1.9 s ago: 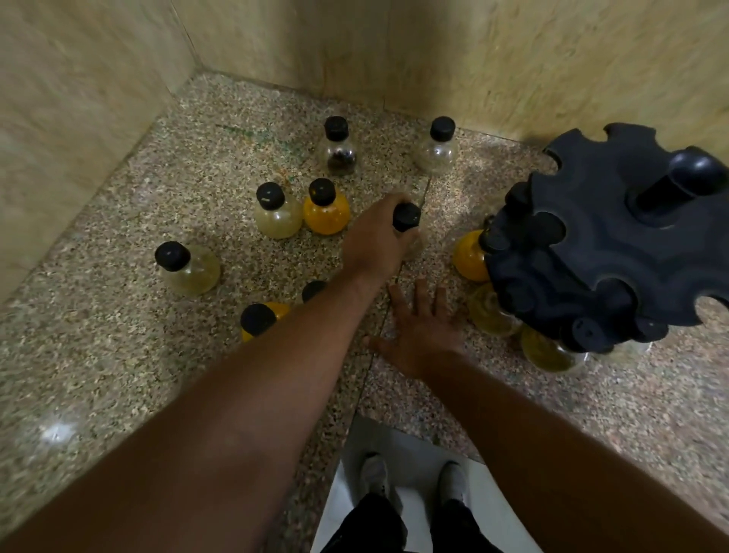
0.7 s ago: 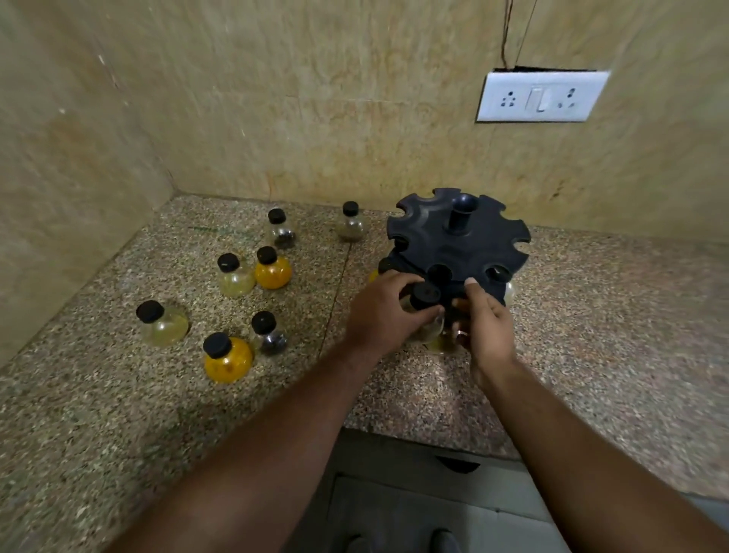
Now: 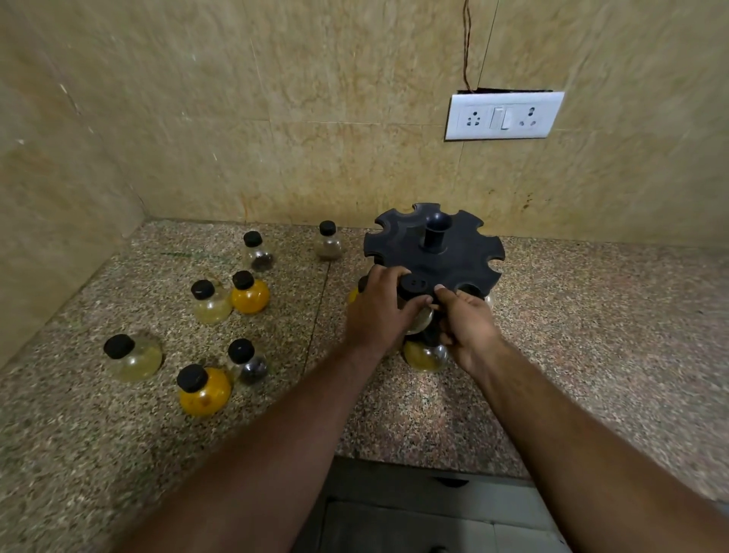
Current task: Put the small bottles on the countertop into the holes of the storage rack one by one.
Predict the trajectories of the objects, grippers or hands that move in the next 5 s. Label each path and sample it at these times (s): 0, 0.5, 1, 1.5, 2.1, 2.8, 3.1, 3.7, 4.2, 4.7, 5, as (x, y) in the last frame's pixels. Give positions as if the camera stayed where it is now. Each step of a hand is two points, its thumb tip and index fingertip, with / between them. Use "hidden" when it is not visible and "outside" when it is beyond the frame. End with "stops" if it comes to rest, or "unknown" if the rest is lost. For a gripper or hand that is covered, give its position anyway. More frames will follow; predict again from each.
clear round bottle with pale grains: (417, 306) (372, 280) (357, 262) stops
clear round bottle with dark spice: (247, 363) (247, 363) (247, 363) (256, 360) (304, 340) (416, 315) (422, 309) (394, 286) (375, 286) stops
left hand: (430, 294)/(405, 271) (363, 279)/(347, 267) (276, 370)/(248, 371) (256, 354)/(223, 339) (311, 332)/(291, 320) (427, 308)/(408, 283) (429, 296)/(410, 270) (397, 281)/(380, 260) (311, 343)/(301, 336) (213, 405)/(185, 412) (207, 384)/(171, 370)
right hand: (438, 288)/(439, 297) (393, 307)/(373, 318) (302, 383)/(312, 360) (275, 425)/(296, 364) (321, 359)/(326, 342) (443, 289)/(435, 294) (443, 288)/(438, 287) (431, 292)/(416, 306) (338, 346)/(336, 357) (252, 427)/(267, 386) (237, 446)/(256, 383)

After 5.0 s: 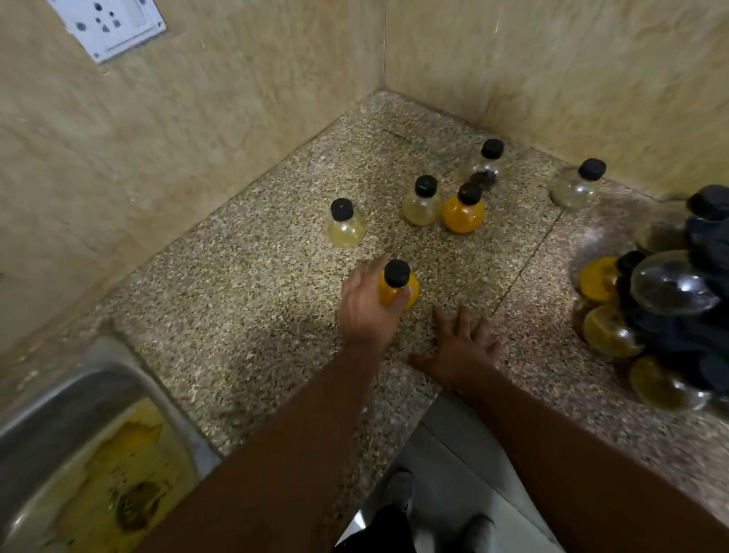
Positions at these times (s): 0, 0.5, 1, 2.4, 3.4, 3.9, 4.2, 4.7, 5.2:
round orange bottle with black cap: (399, 286) (444, 287) (594, 327) outside (717, 274) stops
clear round bottle with brownish spice: (576, 186) (576, 186) (576, 186) (576, 186) (576, 186) (576, 186) (581, 186) (571, 176) (569, 210)
black revolving bottle rack: (704, 306) (704, 306) (704, 306) outside outside stops
left hand: (410, 288)/(383, 256) (463, 286)/(444, 257) (629, 330)/(608, 288) outside (557, 226)/(540, 206) (573, 183)/(562, 159) (593, 183)/(588, 155) (588, 176)/(586, 154) (595, 212)/(582, 186)
right hand: (406, 353)/(439, 305) (460, 320)/(481, 293) (667, 329)/(645, 341) outside (553, 272)/(558, 259) (512, 248)/(545, 228) (503, 235)/(546, 220) (511, 232)/(544, 220) (548, 265)/(556, 255)

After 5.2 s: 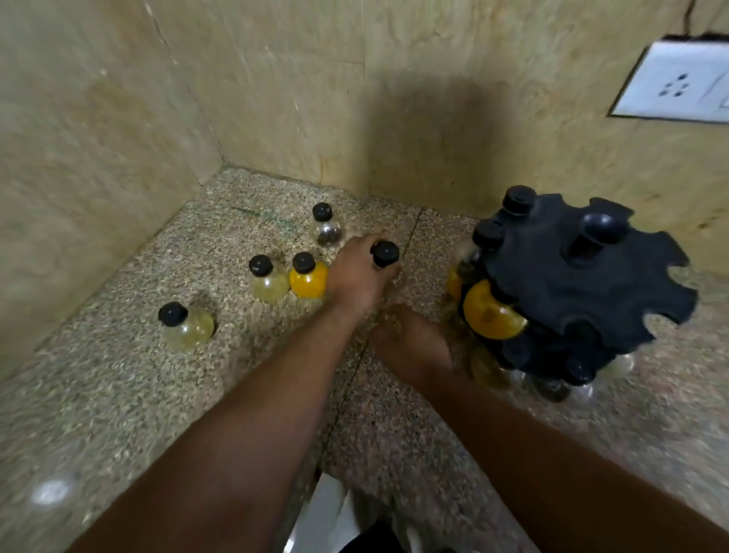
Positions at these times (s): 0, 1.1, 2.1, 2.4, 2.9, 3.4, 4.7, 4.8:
clear round bottle with brownish spice: (384, 263) (584, 362) (486, 282) (485, 273) stops
round orange bottle with black cap: (308, 277) (308, 277) (308, 277) (308, 277) (316, 274) (323, 276) (517, 350) (527, 338)
black revolving bottle rack: (581, 278) (562, 260) (574, 262) (548, 280) (548, 280) (548, 280) (563, 255) (564, 252)
left hand: (400, 263)/(386, 240) (612, 355)/(579, 308) (458, 287)/(450, 259) (374, 294)/(356, 280) (316, 268)/(286, 251) (322, 263)/(303, 251) (553, 356)/(526, 312) (564, 347)/(540, 301)
right hand: (373, 324)/(386, 307) (629, 326)/(611, 335) (505, 323)/(485, 349) (408, 318)/(404, 314) (330, 332)/(351, 295) (310, 335)/(339, 285) (601, 324)/(571, 332) (604, 316)/(579, 323)

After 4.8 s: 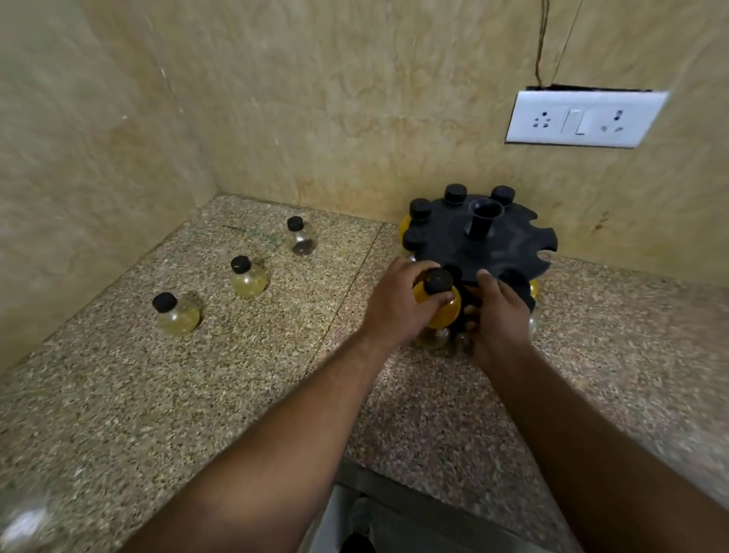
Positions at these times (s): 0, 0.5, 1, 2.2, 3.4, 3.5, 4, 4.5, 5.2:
round orange bottle with black cap: (439, 301) (456, 294) (407, 237) stops
clear round bottle with dark spice: (300, 237) (300, 237) (300, 237) (303, 232) (361, 287) (382, 296) (441, 289) (446, 287) (415, 257)
black revolving bottle rack: (478, 244) (481, 243) (490, 247) (486, 254) (486, 254) (486, 254) (480, 244) (482, 242) (448, 301)
left hand: (451, 295)/(436, 265) (467, 282)/(451, 254) (387, 249)/(385, 228) (305, 225)/(295, 216) (372, 283)/(356, 266) (393, 292)/(376, 273) (447, 282)/(432, 255) (452, 275)/(438, 250) (352, 273)/(345, 269)
right hand: (483, 274)/(469, 283) (484, 271)/(473, 274) (435, 266)/(412, 276) (297, 286)/(321, 257) (384, 291)/(386, 289) (407, 289)/(404, 290) (481, 265)/(473, 272) (479, 269)/(467, 280) (373, 289)/(372, 288)

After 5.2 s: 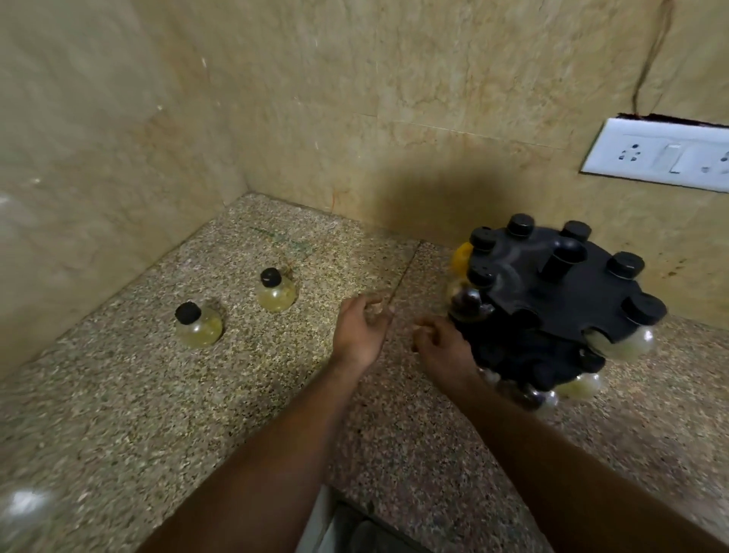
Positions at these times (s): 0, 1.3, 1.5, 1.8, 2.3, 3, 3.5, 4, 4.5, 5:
round pale yellow bottle with black cap: (276, 291) (282, 293) (290, 295) (317, 303) (444, 357) (515, 336) (485, 311) (464, 292) stops
black revolving bottle rack: (550, 291) (550, 291) (550, 291) (550, 291) (550, 291) (549, 282) (547, 284) (460, 323) stops
left hand: (393, 305)/(384, 298) (291, 283)/(273, 275) (299, 288)/(282, 279) (331, 297)/(315, 286) (464, 361)/(445, 336) (542, 329)/(518, 295) (495, 295)/(470, 271) (366, 322)/(361, 314) (236, 326)/(231, 331) (203, 313)/(179, 310)
right hand: (416, 326)/(414, 323) (290, 345)/(309, 302) (308, 340)/(321, 306) (343, 340)/(352, 319) (500, 344)/(484, 351) (558, 320)/(548, 327) (531, 325)/(507, 329) (394, 330)/(388, 345) (266, 344)/(275, 331) (227, 370)/(248, 321)

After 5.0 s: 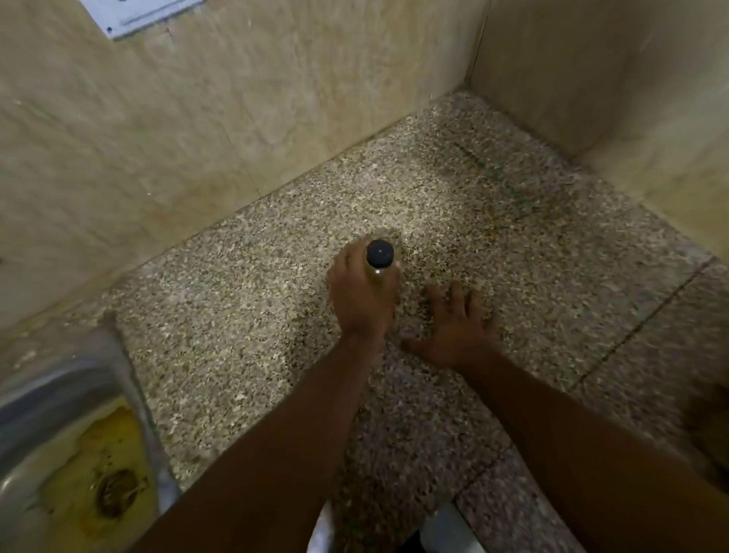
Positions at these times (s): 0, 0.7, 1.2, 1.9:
round pale yellow bottle with black cap: (379, 265) (483, 293) (698, 452) outside
left hand: (399, 262)/(371, 244) (509, 307)/(486, 269) outside outside
right hand: (399, 336)/(433, 282) (527, 322)/(534, 299) outside outside

